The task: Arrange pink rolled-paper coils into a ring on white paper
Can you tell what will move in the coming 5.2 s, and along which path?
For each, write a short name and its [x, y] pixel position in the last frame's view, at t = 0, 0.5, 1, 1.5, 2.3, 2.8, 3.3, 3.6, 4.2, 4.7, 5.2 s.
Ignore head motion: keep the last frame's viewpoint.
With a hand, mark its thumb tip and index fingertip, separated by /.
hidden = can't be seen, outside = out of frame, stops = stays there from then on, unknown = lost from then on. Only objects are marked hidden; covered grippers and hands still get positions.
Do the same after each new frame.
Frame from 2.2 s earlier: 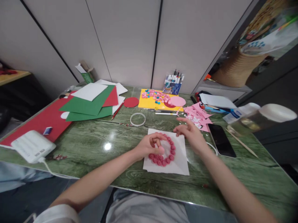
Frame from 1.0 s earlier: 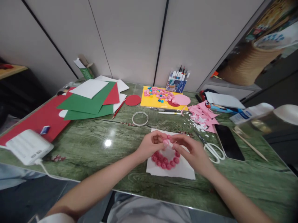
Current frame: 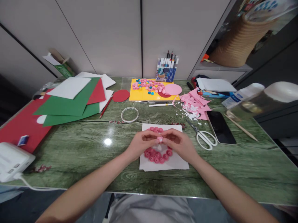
right hand: [162, 140]/[161, 137] [162, 140]/[160, 136] [163, 142]/[161, 138] [161, 144]/[160, 139] [163, 142]/[160, 139] [163, 141]/[159, 140] [163, 142]/[159, 140] [163, 142]/[159, 141] [164, 141]/[161, 137] [162, 143]/[163, 144] [197, 117]/[197, 112]

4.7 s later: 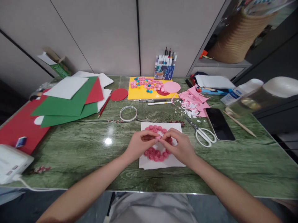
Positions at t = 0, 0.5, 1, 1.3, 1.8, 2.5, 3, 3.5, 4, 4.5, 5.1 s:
left hand: [160, 141]/[159, 137] [158, 139]/[157, 135] [155, 136]/[157, 135] [156, 140]/[158, 136] [158, 140]/[158, 136] [155, 136]/[152, 132] [156, 138]/[152, 133] [156, 138]/[152, 133] [154, 138]/[154, 134] [149, 143]/[161, 138] [153, 133]/[152, 129]
right hand: [161, 141]/[162, 143] [195, 115]/[196, 109] [180, 121]/[177, 121] [161, 139]/[161, 141] [163, 137]/[162, 139] [163, 136]/[159, 134] [160, 140]/[156, 134] [161, 140]/[157, 136] [164, 138]/[159, 134] stops

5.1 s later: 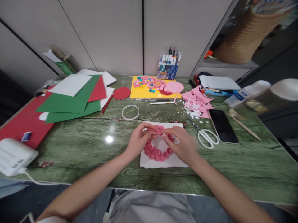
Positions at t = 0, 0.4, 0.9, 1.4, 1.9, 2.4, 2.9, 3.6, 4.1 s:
pink rolled-paper coil: [160, 132] [160, 133] [159, 135] [161, 135] [160, 137] [160, 136] [161, 138] [165, 148] [164, 149]
left hand: [155, 133]/[154, 129] [155, 134]/[155, 130] [153, 136]/[153, 129] [153, 138]/[153, 131] [153, 140]/[154, 133] [155, 137]/[154, 134] [153, 137]/[152, 133] [155, 155]/[158, 156] [156, 157]/[159, 156]
right hand: [165, 137]/[163, 133] [163, 138]/[161, 135] [165, 140]/[160, 139] [166, 138]/[163, 135] [167, 140]/[161, 138] [166, 137]/[165, 136] [166, 138]/[166, 140] [166, 145]/[169, 147] [164, 146]/[168, 148]

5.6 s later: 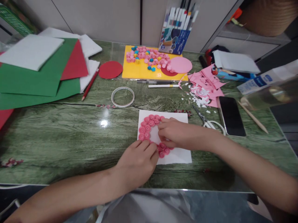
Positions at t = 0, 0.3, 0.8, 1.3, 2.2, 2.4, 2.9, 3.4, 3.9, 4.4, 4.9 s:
thin white tape roll: [123, 97] [123, 97] [123, 97] [123, 97] [123, 97] [123, 97] [123, 97] [122, 97] [149, 99] [154, 108] [153, 110]
left hand: [153, 156]/[156, 153] [155, 156]/[164, 148] [155, 155]/[164, 148] [152, 155]/[163, 148] [153, 155]/[165, 145] [156, 155]/[166, 146] [158, 154]/[165, 147] [133, 116]/[138, 103] [152, 111]/[151, 110] [163, 125]/[161, 123] [164, 127]/[159, 127]
right hand: [162, 142]/[168, 145] [161, 144]/[167, 144] [162, 144]/[169, 145] [162, 145]/[168, 146] [185, 126]/[182, 127] [188, 120]/[185, 121] [190, 113]/[188, 114] [191, 111]/[188, 111] [174, 116]/[168, 103] [180, 121]/[175, 116] [173, 124]/[171, 124]

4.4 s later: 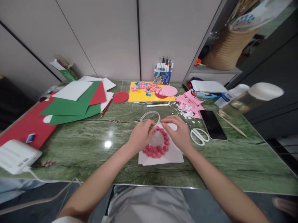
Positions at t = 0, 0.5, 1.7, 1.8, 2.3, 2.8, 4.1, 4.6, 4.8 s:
thin white tape roll: [150, 119] [149, 119] [129, 115] stops
left hand: [155, 128]/[154, 127] [156, 129]/[154, 130] [139, 119]/[138, 117] [143, 121]/[143, 116] [155, 126]/[155, 126] [154, 127]/[154, 128] [158, 130]/[159, 126] [159, 134]/[160, 132] [159, 135]/[159, 134]
right hand: [164, 124]/[161, 121] [161, 127]/[161, 127] [169, 121]/[165, 117] [168, 123]/[163, 119] [161, 129]/[156, 126] [160, 128]/[155, 125] [167, 129]/[167, 129] [164, 134]/[161, 134] [164, 135]/[161, 135]

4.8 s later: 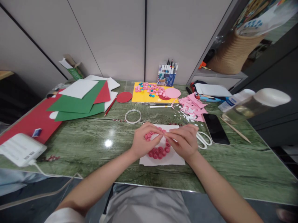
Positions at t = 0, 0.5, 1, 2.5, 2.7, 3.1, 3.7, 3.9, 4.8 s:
left hand: [162, 136]/[163, 135] [160, 135]/[161, 135] [161, 137]/[163, 136] [159, 138]/[162, 135] [159, 138]/[163, 135] [158, 133]/[164, 135] [155, 129]/[162, 131] [154, 127]/[160, 127] [152, 92]/[153, 92]
right hand: [167, 136]/[164, 136] [167, 135]/[166, 133] [167, 136]/[166, 137] [166, 134]/[170, 135] [166, 135]/[169, 135] [166, 135]/[168, 136] [167, 132]/[168, 133] [167, 132]/[168, 133] [184, 118]/[185, 119]

